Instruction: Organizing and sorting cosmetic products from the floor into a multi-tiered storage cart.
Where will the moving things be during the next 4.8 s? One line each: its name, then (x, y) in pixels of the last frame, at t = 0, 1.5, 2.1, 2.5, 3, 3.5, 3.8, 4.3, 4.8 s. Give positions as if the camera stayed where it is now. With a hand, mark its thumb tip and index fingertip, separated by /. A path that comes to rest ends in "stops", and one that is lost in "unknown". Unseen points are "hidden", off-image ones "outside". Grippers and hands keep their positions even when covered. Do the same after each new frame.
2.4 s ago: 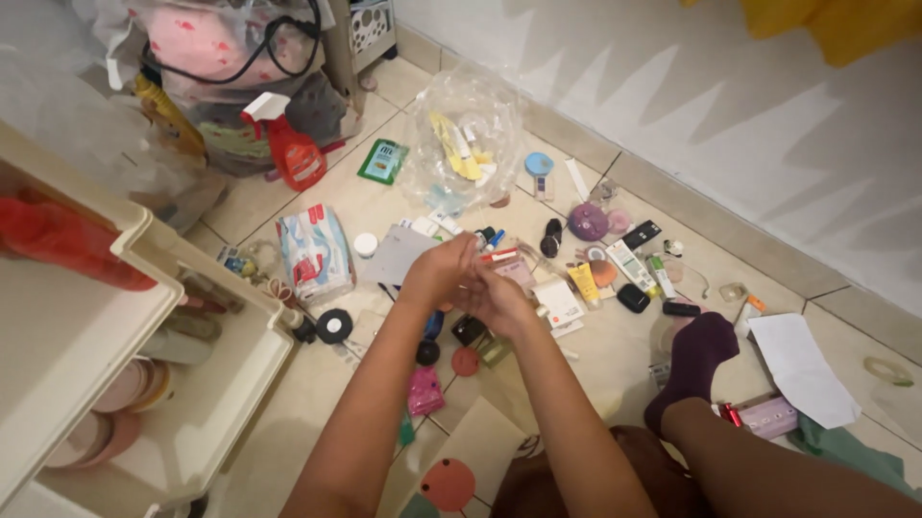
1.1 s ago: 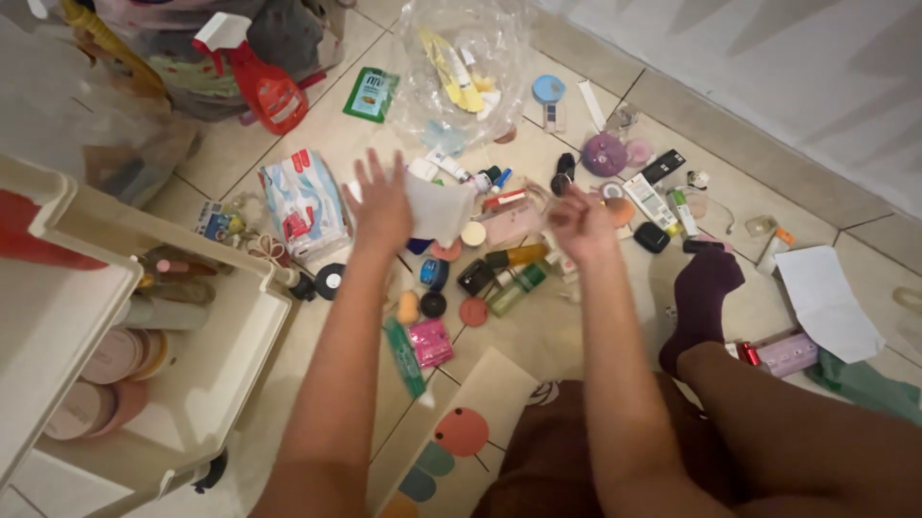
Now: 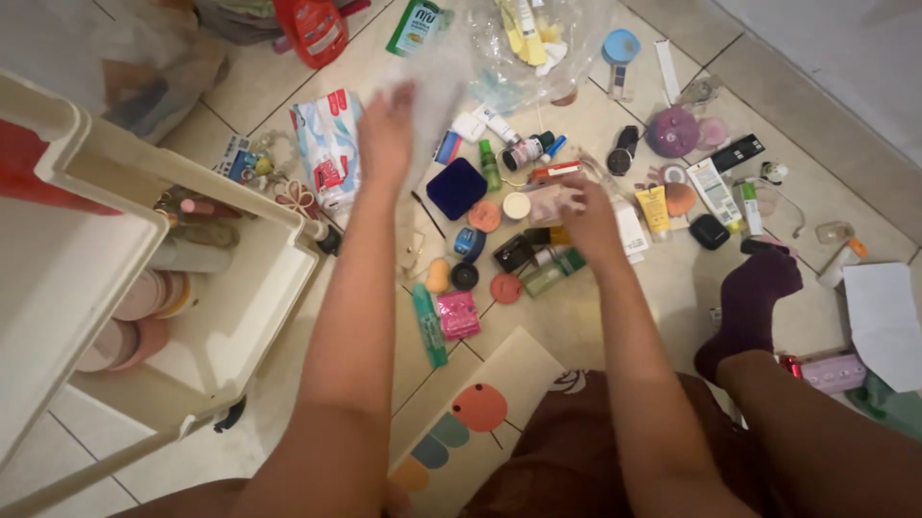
white paper sheet: (435, 94) (416, 99) (416, 99) hidden hidden hidden hidden hidden hidden
blue and white tissue pack: (329, 147) (329, 147) (344, 143) (409, 116) stops
dark blue velvet box: (457, 189) (488, 172) (442, 192) stops
round black jar: (357, 241) (357, 241) (357, 241) (357, 241) (357, 241) (369, 222) (379, 208) (430, 240) (237, 278)
left hand: (405, 93)/(390, 93) (486, 190)/(477, 155) (363, 155)/(317, 155) (367, 144)/(328, 136) (354, 168)/(320, 158) (368, 226)/(353, 205) (396, 210)/(387, 195) (391, 225)/(381, 201) (267, 224)/(268, 224)
right hand: (562, 206)/(566, 181) (515, 146)/(507, 138) (416, 193)/(403, 183) (452, 190)/(441, 176) (422, 256)/(397, 241) (422, 248)/(426, 227) (446, 212)/(444, 204) (456, 213)/(446, 191) (297, 242)/(299, 234)

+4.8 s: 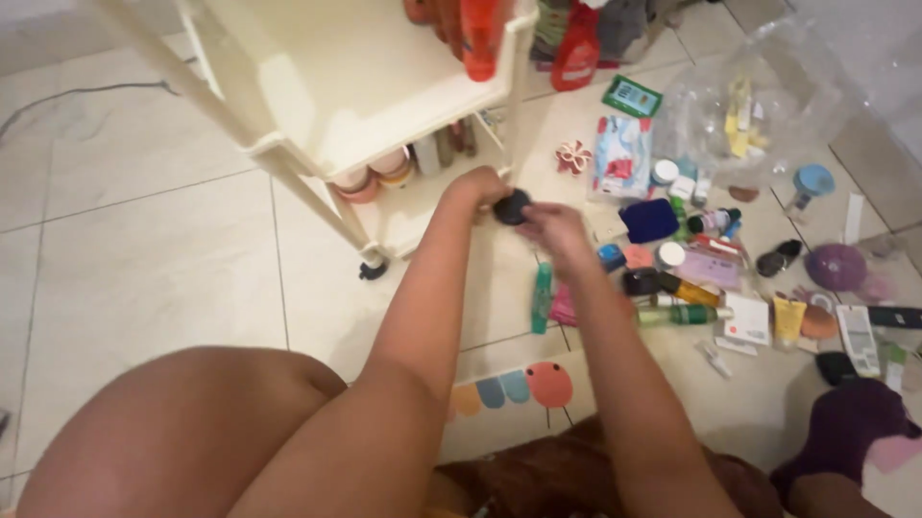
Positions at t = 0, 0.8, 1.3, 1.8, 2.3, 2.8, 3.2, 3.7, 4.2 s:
round black jar: (511, 206) hidden hidden (460, 190) stops
teal tube bottle: (542, 296) (542, 296) (542, 296) (542, 296) (542, 296) (610, 306) (716, 328) (716, 323) (733, 362)
bright pink packet: (562, 305) (562, 305) (562, 305) (615, 285) (675, 277) (710, 303) stops
beige makeup sponge: (605, 277) (605, 277) (611, 266) (616, 256) (621, 247) (632, 250) (641, 269) (653, 292) (648, 285)
small black pot: (625, 292) (625, 292) (628, 275) (630, 258) (648, 255) (685, 277) stops
left hand: (512, 188)/(504, 189) (381, 176)/(374, 186) (520, 204)/(519, 184) (603, 269)/(601, 245) (609, 266)/(600, 239) (617, 269)/(616, 241) (638, 304)/(618, 268) (650, 302)/(629, 257) (633, 281)/(639, 231)
right hand: (531, 210)/(529, 206) (381, 148)/(383, 144) (608, 250)/(600, 251) (591, 295)/(616, 279) (621, 287)/(648, 279) (597, 318)/(609, 312) (689, 325)/(707, 338) (694, 326)/(707, 330) (705, 332)/(707, 335)

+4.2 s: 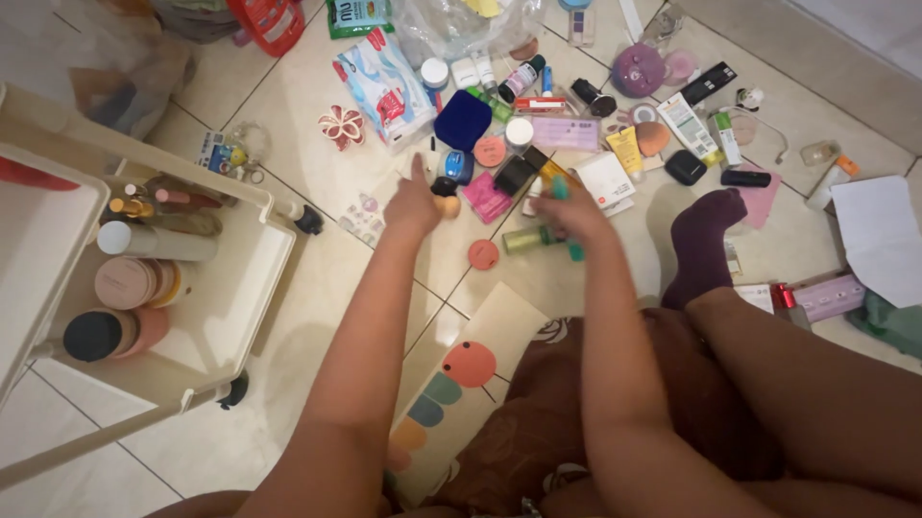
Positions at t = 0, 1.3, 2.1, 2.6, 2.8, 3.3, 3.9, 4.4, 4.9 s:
teal tube bottle: (566, 216) (637, 215) (630, 223) stops
beige makeup sponge: (448, 206) (426, 197) stops
small clear bottle with white top: hidden (569, 170) (453, 149) (453, 161) (458, 157) (464, 154) (493, 171) (502, 180) (499, 188)
left hand: (444, 203)/(414, 151) (566, 184)/(576, 181) (470, 164)/(465, 156) (463, 175)/(461, 166) (463, 174)/(467, 161) (480, 176)/(459, 152) (491, 184)/(493, 147) (495, 194)/(491, 175) (489, 200)/(482, 190)
right hand: (534, 201)/(541, 199) (626, 196)/(634, 189) (551, 180)/(559, 164) (520, 213)/(520, 194) (544, 174)/(543, 174) (521, 170)/(515, 169) (512, 163)/(510, 171) (515, 157)/(520, 192) (503, 181)/(511, 180)

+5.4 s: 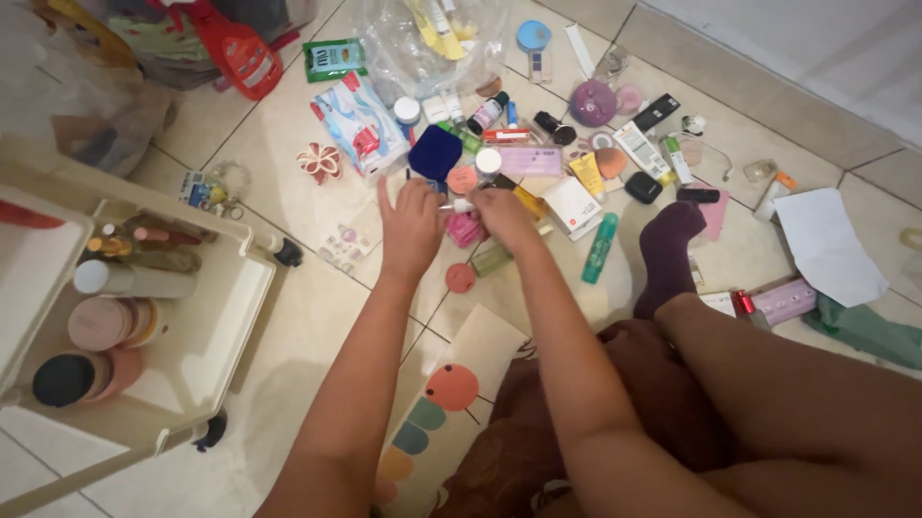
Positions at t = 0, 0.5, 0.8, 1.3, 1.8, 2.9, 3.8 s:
black cosmetic stick: (697, 194) (697, 194) (697, 194) (684, 174) (535, 32) hidden hidden
left hand: (451, 213)/(442, 202) (446, 203)/(433, 192) (450, 178)/(441, 167) (438, 158)/(434, 138) (360, 46)/outside unknown
right hand: (469, 192)/(473, 214) (510, 178)/(500, 195) (653, 188)/(655, 180) (669, 177)/(688, 170) (560, 48)/(515, 34) unknown

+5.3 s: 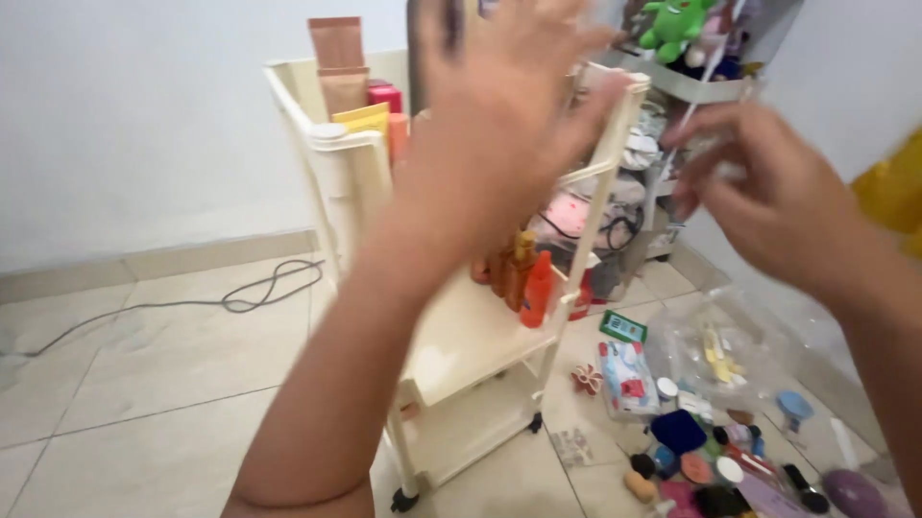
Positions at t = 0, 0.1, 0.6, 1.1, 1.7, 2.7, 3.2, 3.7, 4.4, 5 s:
left hand: (622, 102)/(608, 42) (719, 169)/(719, 80) (735, 456)/(780, 442) outside outside (708, 514)/(714, 503) (734, 444)/(741, 393) (822, 331)/(803, 270) (697, 248)/(675, 233) (717, 250)/(697, 232)
right hand: (699, 174)/(684, 139) (728, 218)/(705, 189) (916, 440)/(837, 389) unknown

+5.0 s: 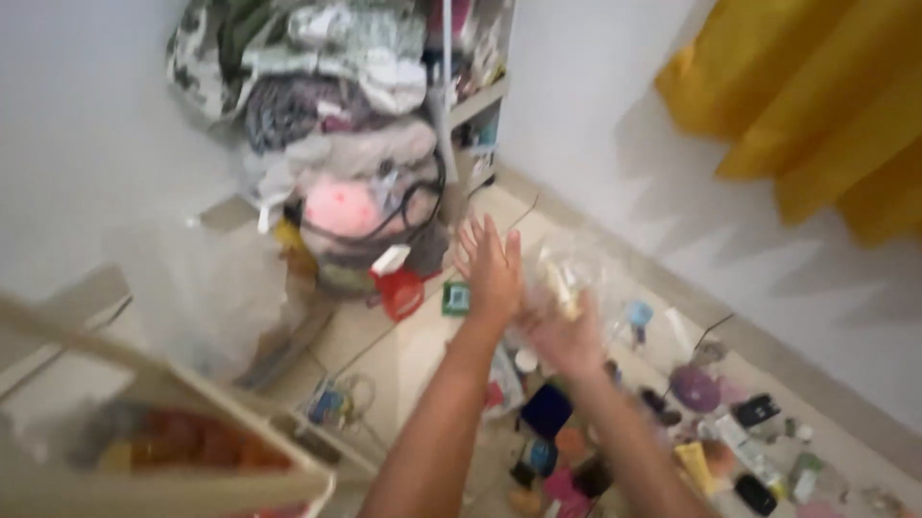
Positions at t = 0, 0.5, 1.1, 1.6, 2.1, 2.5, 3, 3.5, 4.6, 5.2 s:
left hand: (518, 234)/(491, 209) outside/(832, 266) unknown
right hand: (589, 279)/(541, 267) outside/(769, 282) unknown

